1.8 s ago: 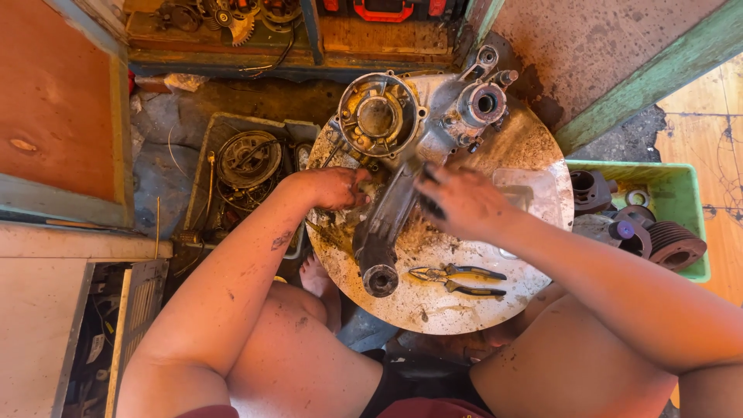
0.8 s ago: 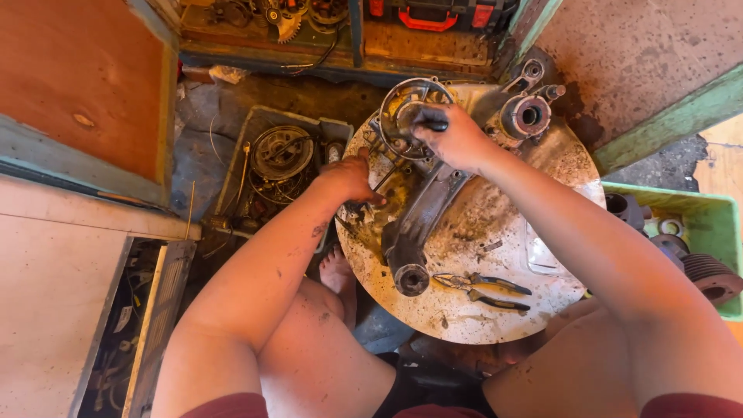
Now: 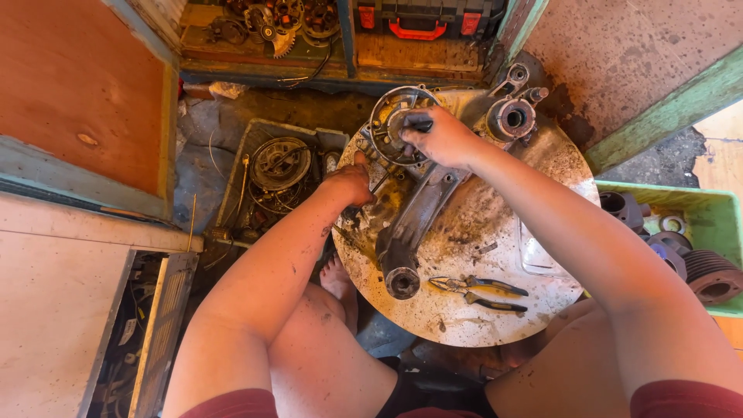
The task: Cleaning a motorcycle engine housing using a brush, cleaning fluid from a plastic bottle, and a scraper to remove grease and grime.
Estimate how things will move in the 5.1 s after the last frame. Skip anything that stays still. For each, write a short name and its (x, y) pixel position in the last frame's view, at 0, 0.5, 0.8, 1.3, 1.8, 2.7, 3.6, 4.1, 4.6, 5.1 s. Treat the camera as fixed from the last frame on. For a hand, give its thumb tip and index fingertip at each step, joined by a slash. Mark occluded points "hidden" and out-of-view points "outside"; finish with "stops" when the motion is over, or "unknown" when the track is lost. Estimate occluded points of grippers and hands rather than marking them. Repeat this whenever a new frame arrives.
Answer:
black-handled cleaning brush: (416, 124) (414, 117) (415, 120) (410, 120) (415, 114) (444, 91) (444, 100) (435, 111) stops
left hand: (380, 201)/(355, 171) (377, 201)/(357, 170) (376, 200)/(357, 171) (377, 201)/(356, 167) (378, 203)/(356, 171) (375, 201)/(357, 155) (375, 202)/(358, 157) (379, 201)/(357, 171) stops
right hand: (404, 142)/(406, 123) (408, 130)/(404, 116) (411, 135)/(406, 119) (407, 130)/(404, 120) (413, 120)/(412, 107) (435, 107)/(437, 78) (432, 111)/(435, 91) (433, 126)/(433, 110) (429, 117)/(425, 101) (434, 114)/(430, 104)

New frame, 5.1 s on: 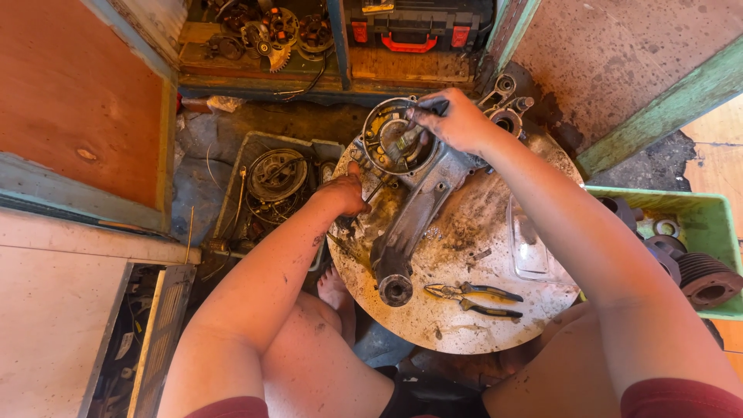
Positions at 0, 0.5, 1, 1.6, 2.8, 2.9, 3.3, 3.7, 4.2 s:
black-handled cleaning brush: (420, 121) (419, 130) (419, 132) (416, 135) (413, 142) (415, 135) (414, 138) (421, 130) (419, 133)
right hand: (423, 123)/(419, 114) (417, 140)/(415, 124) (414, 144)/(416, 132) (413, 143)/(414, 133) (413, 155)/(409, 143) (416, 151)/(415, 138) (410, 149)/(409, 138) (419, 144)/(415, 137) (419, 145)/(414, 134)

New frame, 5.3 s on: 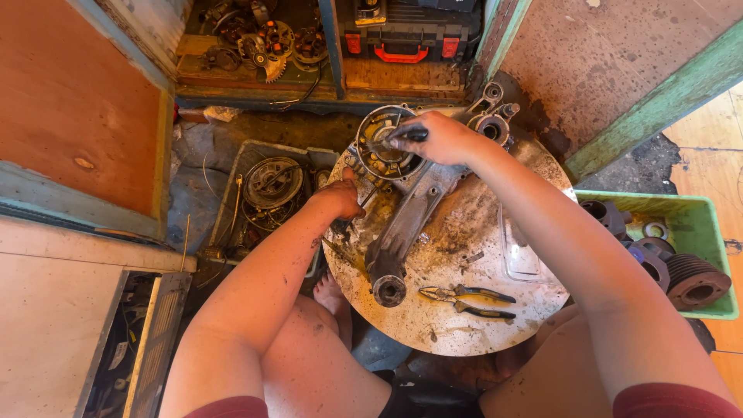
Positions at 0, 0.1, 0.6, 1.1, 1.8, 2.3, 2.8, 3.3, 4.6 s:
black-handled cleaning brush: (403, 135) (408, 122) (404, 122) (407, 125) (420, 115) (414, 117) (412, 119) (412, 121) (407, 139)
right hand: (398, 145)/(398, 135) (401, 133)/(400, 124) (400, 133)/(399, 121) (405, 133)/(401, 125) (409, 116)/(417, 112) (406, 118)/(409, 120) (405, 119)/(406, 116) (400, 127)/(401, 117) (407, 152)/(406, 141)

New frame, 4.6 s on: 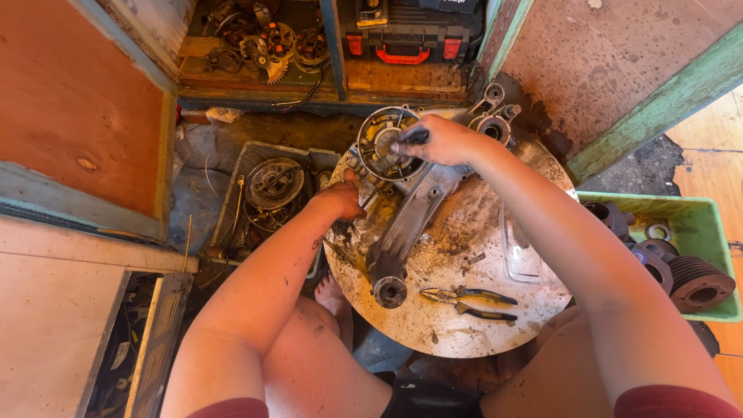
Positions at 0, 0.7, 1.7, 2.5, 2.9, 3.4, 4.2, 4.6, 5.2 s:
black-handled cleaning brush: (407, 139) (404, 133) (402, 132) (412, 133) (415, 127) (417, 117) (415, 120) (413, 124) (361, 168)
right hand: (407, 152)/(406, 141) (392, 143)/(394, 128) (396, 144)/(398, 136) (413, 147)/(409, 142) (410, 140)/(408, 138) (407, 132)/(406, 132) (412, 133)/(409, 132) (409, 133)/(406, 129) (358, 175)/(357, 166)

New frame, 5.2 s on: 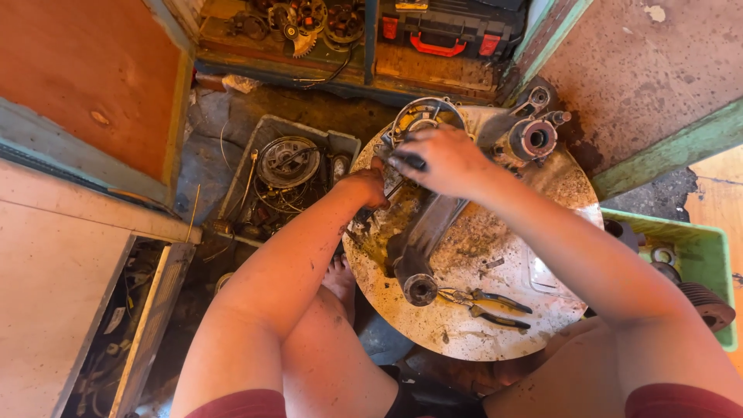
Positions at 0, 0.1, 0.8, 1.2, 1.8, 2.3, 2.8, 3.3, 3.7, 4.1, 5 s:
black-handled cleaning brush: (404, 159) (397, 164) (402, 164) (405, 173) (460, 205) (445, 208) (451, 193) (435, 207) (435, 206) (435, 207) (426, 211)
right hand: (401, 165)/(399, 156) (397, 174)/(396, 160) (402, 174)/(404, 164) (403, 183)/(403, 170) (471, 215)/(465, 198) (458, 221)/(449, 209) (449, 203)/(443, 191) (433, 221)/(431, 206) (437, 218)/(436, 205) (433, 219)/(436, 208) (423, 220)/(417, 202)

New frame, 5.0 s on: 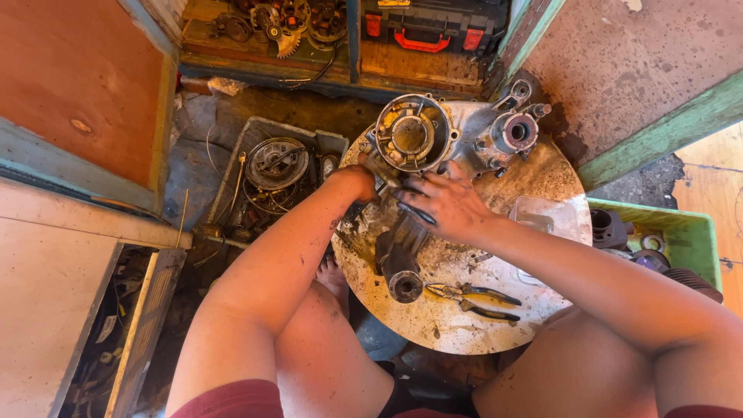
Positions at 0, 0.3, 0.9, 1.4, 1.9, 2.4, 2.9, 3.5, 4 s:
metal engine housing: (440, 173) (441, 173) (440, 172) (440, 171) (441, 171) (459, 176) (464, 178) (460, 180) (443, 178)
black-handled cleaning brush: (409, 207) (404, 204) (411, 204) (423, 196) (477, 170) (522, 212) (480, 243) stops
left hand: (380, 206)/(361, 176) (376, 206)/(362, 171) (386, 206)/(362, 168) (385, 202)/(361, 167) (387, 203)/(362, 168) (391, 260)/(400, 203) (423, 322)/(427, 245) (433, 295)/(427, 267) (434, 301)/(427, 273)
right hand: (407, 216)/(402, 198) (401, 214)/(400, 197) (410, 220)/(405, 195) (420, 208)/(418, 189) (473, 170)/(466, 166) (518, 223)/(508, 219) (493, 267)/(484, 258) (541, 138)/(573, 95) (544, 108)/(543, 93)

